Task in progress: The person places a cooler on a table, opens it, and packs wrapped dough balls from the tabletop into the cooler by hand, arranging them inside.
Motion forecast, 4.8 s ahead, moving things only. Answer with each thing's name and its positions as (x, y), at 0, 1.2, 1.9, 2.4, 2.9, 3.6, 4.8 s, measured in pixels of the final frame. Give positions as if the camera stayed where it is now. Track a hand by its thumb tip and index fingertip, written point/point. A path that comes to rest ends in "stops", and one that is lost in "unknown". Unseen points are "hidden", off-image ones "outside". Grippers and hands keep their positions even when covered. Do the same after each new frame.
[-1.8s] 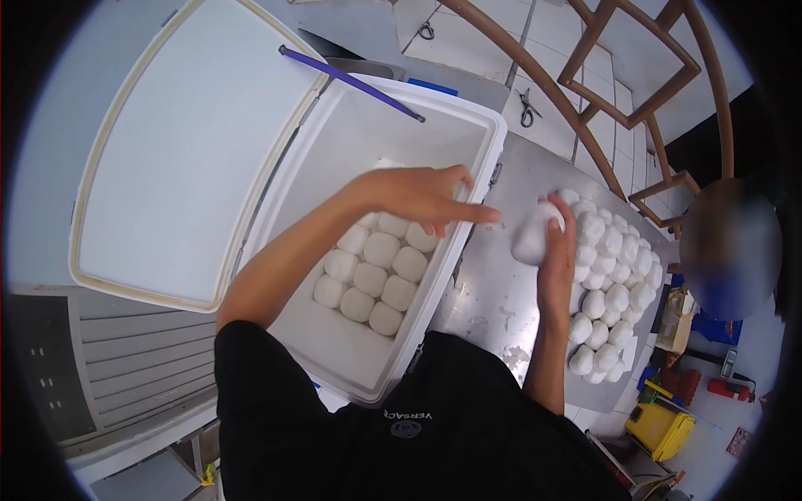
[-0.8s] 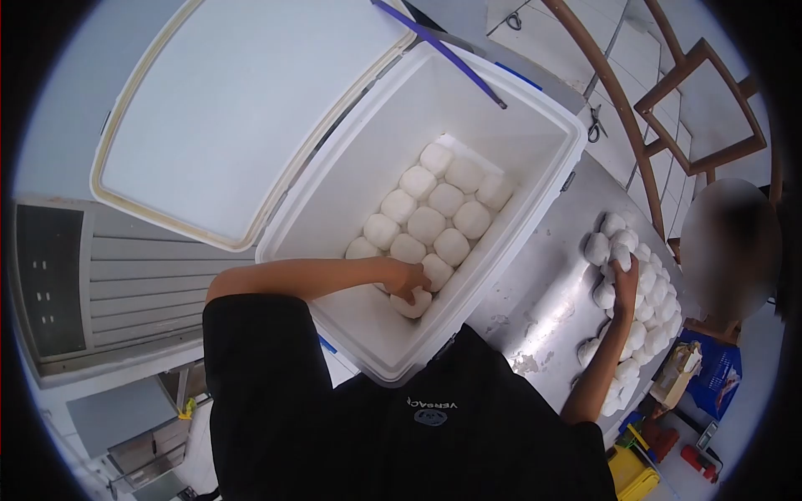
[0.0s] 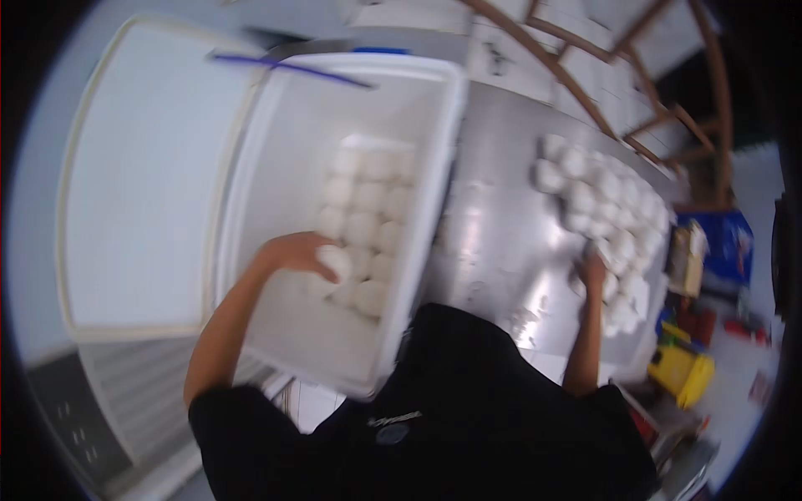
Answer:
wrapped dough ball: (333, 263) (380, 269) (380, 269) (380, 269) (372, 271) (378, 270) (378, 270)
wrapped dough ball: (595, 254) (395, 231) (387, 233) stops
wrapped dough ball: hidden hidden (567, 194) (536, 203) (532, 216) (449, 183) (395, 196)
left hand: (333, 283)/(331, 250) (360, 274)/(379, 208) (396, 241)/(393, 220) (399, 253)/(407, 222) (376, 275)/(372, 250) (424, 180)/(414, 150) (357, 118)/(388, 110)
right hand: (573, 264)/(589, 250) (386, 262)/(381, 174) (559, 200)/(569, 182) (528, 212)/(537, 190) (519, 227)/(535, 203) (439, 212)/(461, 140) (432, 135)/(446, 60)

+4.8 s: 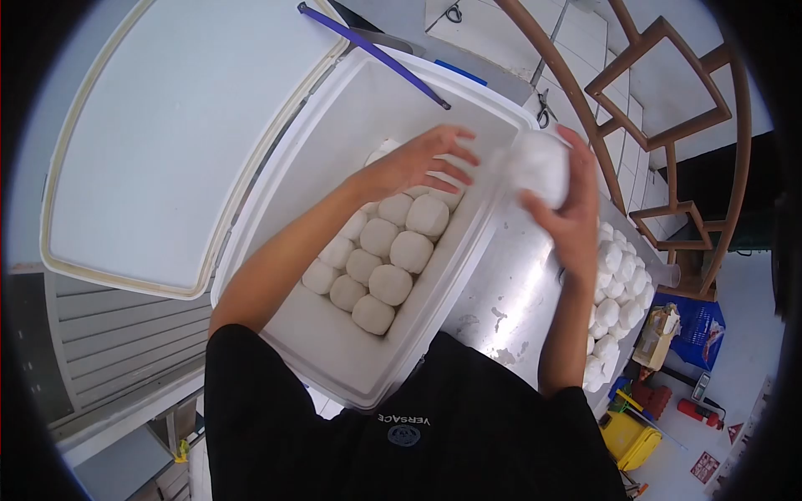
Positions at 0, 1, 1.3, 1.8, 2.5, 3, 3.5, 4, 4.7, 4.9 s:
wrapped dough ball: (536, 169) (450, 190) stops
wrapped dough ball: hidden (534, 223) (561, 218) (354, 258) (337, 293) stops
wrapped dough ball: hidden hidden hidden (579, 248) (554, 257) (385, 231) (359, 261) stops
wrapped dough ball: hidden hidden hidden hidden hidden (620, 264) (606, 250) (558, 248) (379, 237) (378, 238)
left hand: (457, 144)/(472, 143) (455, 194)/(442, 167) (499, 173)/(478, 176) (343, 277)/(355, 243) (371, 284)/(372, 254) (395, 243)/(390, 210) (361, 269)/(358, 240) (516, 250)/(509, 213) (385, 237)/(376, 215) (376, 229)/(371, 201)
right hand: (524, 190)/(559, 129) (526, 232)/(542, 213) (543, 224)/(572, 192) (569, 255)/(592, 240) (541, 263)/(563, 235) (565, 250)/(584, 234) (598, 256)/(620, 246) (502, 260)/(554, 217) (541, 292)/(560, 277) (534, 291)/(547, 279)

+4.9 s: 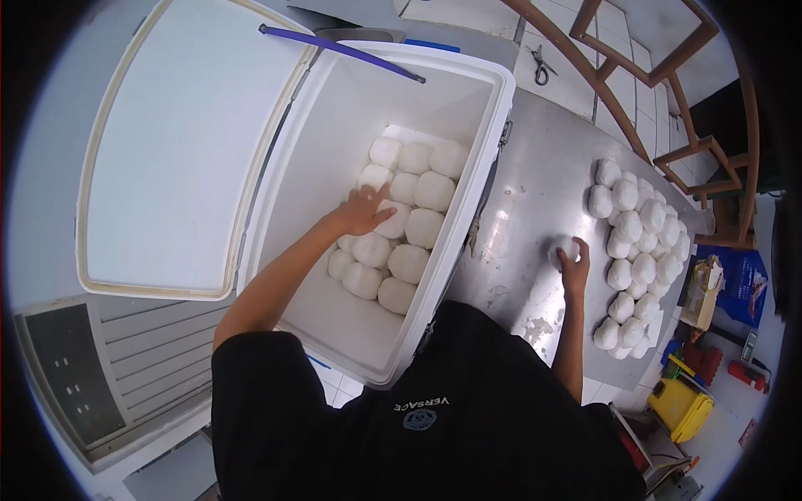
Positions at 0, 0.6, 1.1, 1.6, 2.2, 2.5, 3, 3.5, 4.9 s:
wrapped dough ball: (564, 250) (494, 192) (534, 195) (346, 242) (334, 272) (337, 270) (339, 270) hidden (338, 267)
wrapped dough ball: hidden hidden hidden hidden hidden (614, 337) (612, 328) (601, 329) (343, 207)
left hand: (389, 212)/(380, 186) (396, 176)/(400, 174) (526, 209)/(511, 166) (347, 256)/(343, 224) (336, 268)/(341, 264) (331, 268)/(343, 255) (329, 273)/(340, 251) (358, 277)/(351, 263) (337, 225)/(346, 194)
right hand: (560, 252)/(573, 239) (484, 202)/(502, 176) (554, 208)/(537, 170) (538, 232)/(530, 225) (537, 255)/(531, 252) (536, 257)/(532, 251) (603, 318)/(620, 320) (593, 322)/(613, 319) (630, 321)/(655, 330)

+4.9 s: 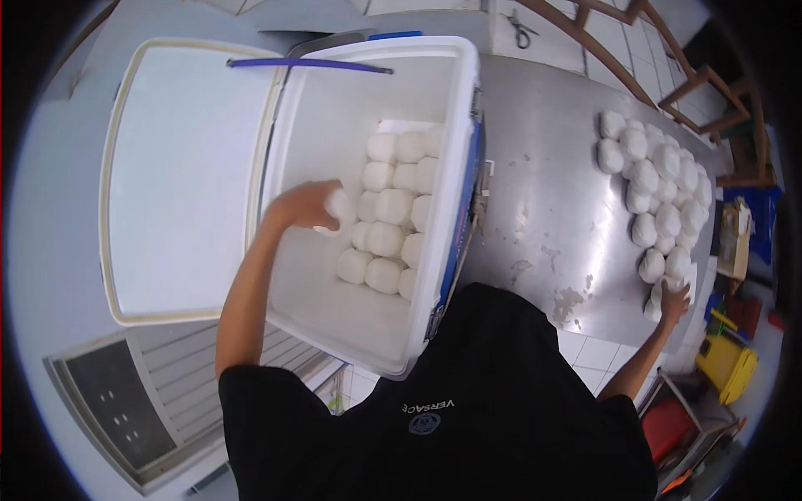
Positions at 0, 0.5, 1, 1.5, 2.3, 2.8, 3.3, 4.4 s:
wrapped dough ball: (333, 210) (356, 238) stops
wrapped dough ball: (664, 293) (665, 284) (650, 243) (375, 156) (404, 184) (402, 176) stops
wrapped dough ball: hidden hidden hidden hidden (668, 216) (650, 222) (403, 173) (367, 208)
wrapped dough ball: hidden hidden hidden (610, 247) (610, 247) (610, 247) (610, 247) (599, 208)
left hand: (335, 228)/(340, 197) (350, 244)/(367, 230) (344, 204)/(353, 197) (390, 167)/(380, 140) (406, 192)/(414, 169) (404, 200)/(388, 196) (411, 176)/(401, 140) (380, 194)/(382, 171)
right hand: (663, 281)/(690, 287) (655, 278)/(677, 279) (654, 238)/(664, 230) (493, 198)/(524, 127) (655, 216)/(681, 211) (645, 215)/(659, 211) (409, 228)/(421, 137) (587, 214)/(599, 189)

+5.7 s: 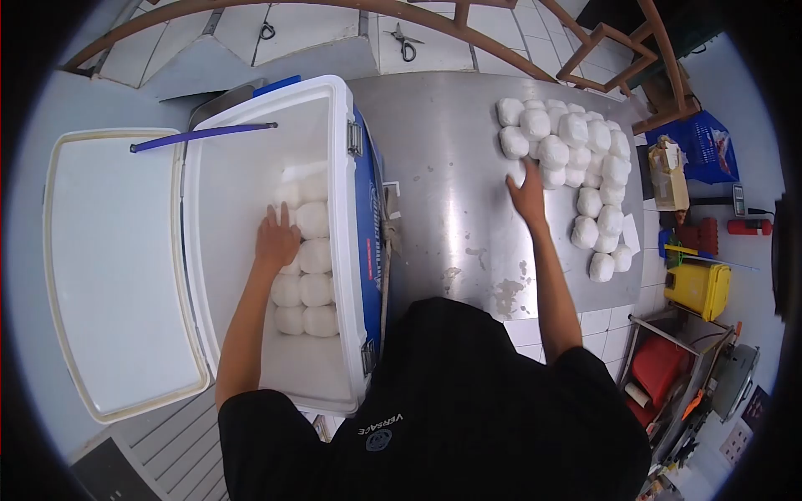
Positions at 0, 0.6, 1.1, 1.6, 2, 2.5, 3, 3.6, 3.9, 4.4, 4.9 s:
wrapped dough ball: (535, 124) (535, 124) (531, 112) (437, 119) (246, 205) (311, 192) stops
wrapped dough ball: hidden hidden hidden hidden hidden hidden (538, 144) (336, 146) (260, 169) (319, 162) (314, 164)
left hand: (295, 227)/(280, 206) (296, 244)/(277, 236) (328, 228)/(313, 207) (325, 210)/(319, 190) (249, 192)/(252, 179) (313, 191)/(314, 179) (330, 193)/(330, 171) (260, 188)/(281, 153) (266, 184)/(263, 149) (329, 172)/(309, 150) (315, 168)/(303, 160)
right hand: (507, 178)/(519, 158) (503, 163)/(512, 137) (516, 131)/(523, 109) (449, 97)/(442, 75) (306, 225)/(284, 170) (508, 125)/(517, 108) (533, 167)/(547, 142) (343, 164)/(353, 99) (318, 153)/(320, 123) (421, 217)/(419, 217) (444, 215)/(441, 213)

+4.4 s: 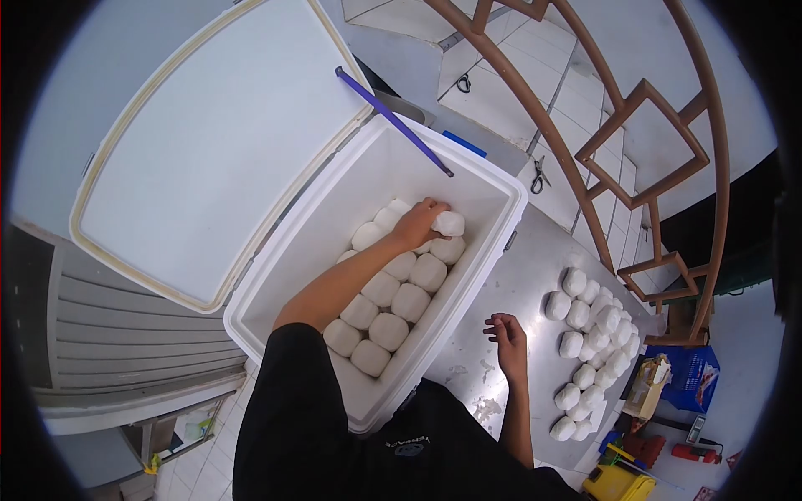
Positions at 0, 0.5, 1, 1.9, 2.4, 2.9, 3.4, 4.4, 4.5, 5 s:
wrapped dough ball: (556, 306) (556, 306) (556, 306) (557, 299) (520, 298) (428, 207) (389, 217) hidden hidden hidden
wrapped dough ball: (570, 344) (570, 344) (570, 344) (570, 344) (570, 344) (570, 344) (570, 344) (463, 236) (442, 210) (404, 204)
left hand: (449, 238)/(447, 210) (446, 228)/(432, 211) (437, 219)/(424, 206) (440, 220)/(425, 207) (433, 217)/(413, 206) (438, 209)/(433, 195) (393, 217)/(385, 201) (516, 241)/(505, 224) (467, 199)/(457, 197) (404, 196)/(390, 190)
right hand: (497, 321)/(492, 318) (509, 328)/(505, 326) (503, 330)/(499, 328) (550, 304)/(571, 292) (510, 302)/(525, 285) (516, 277)/(552, 242) (546, 345)/(563, 335) (494, 280)/(528, 240) (498, 280)/(524, 246) (517, 317)/(522, 306)

